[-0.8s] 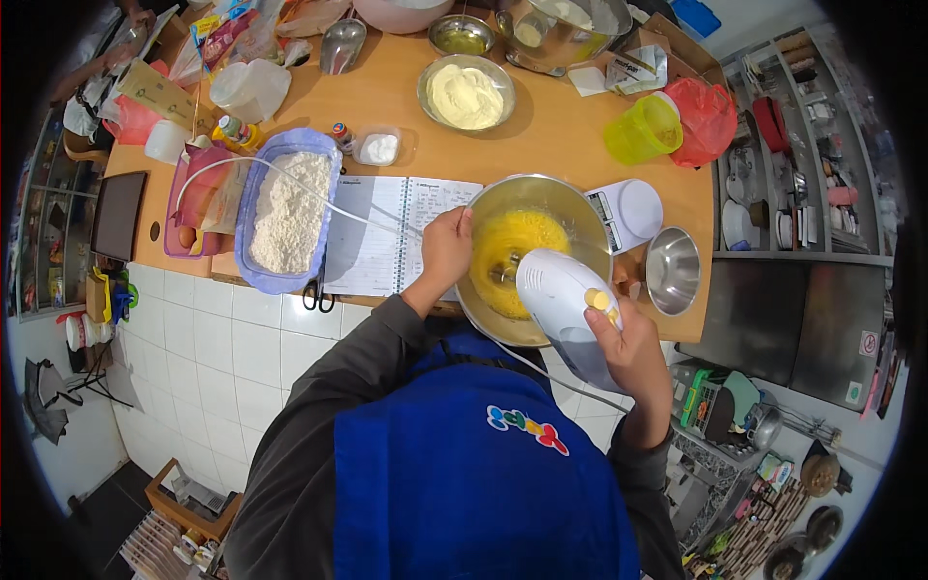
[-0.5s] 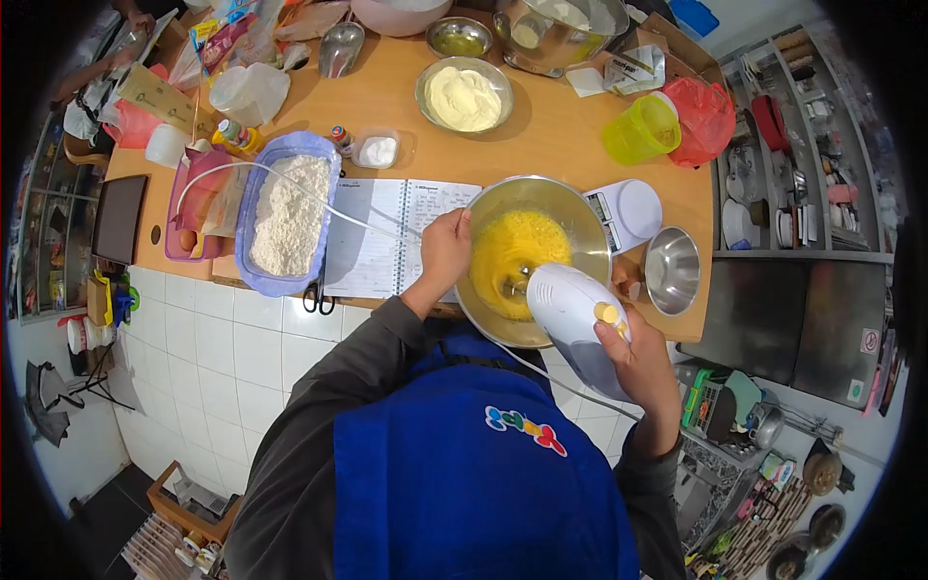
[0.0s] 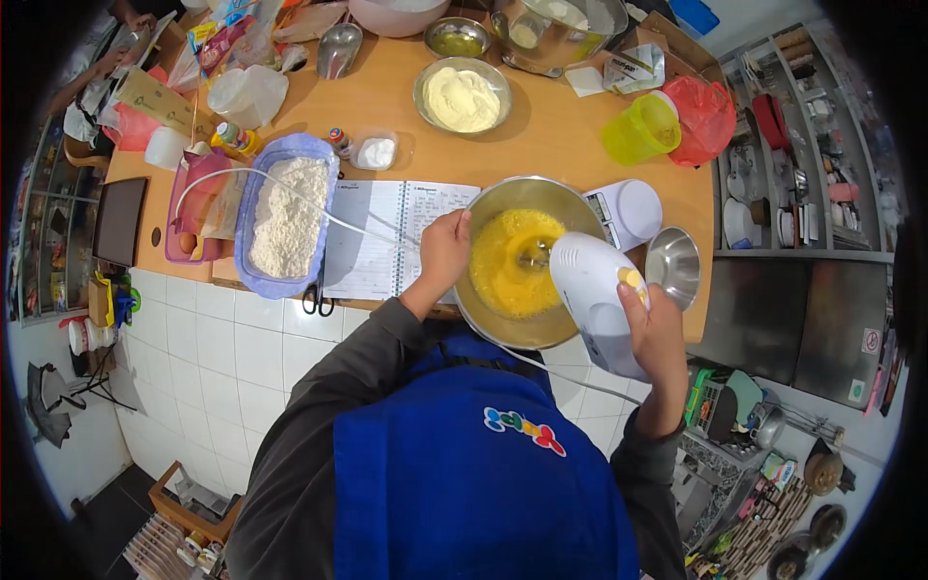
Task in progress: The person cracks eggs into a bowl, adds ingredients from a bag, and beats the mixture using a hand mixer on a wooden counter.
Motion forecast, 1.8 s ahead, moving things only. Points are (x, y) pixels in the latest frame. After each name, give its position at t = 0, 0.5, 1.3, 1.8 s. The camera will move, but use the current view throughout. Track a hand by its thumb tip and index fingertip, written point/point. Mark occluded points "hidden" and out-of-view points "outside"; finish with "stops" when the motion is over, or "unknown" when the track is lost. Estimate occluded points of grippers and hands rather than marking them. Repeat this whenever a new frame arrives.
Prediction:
white electric hand mixer: (599, 294) (579, 277) (594, 330) (587, 286)
right hand: (622, 290)/(630, 295) (603, 267)/(616, 278) (618, 332)/(625, 329) (614, 282)/(620, 283)

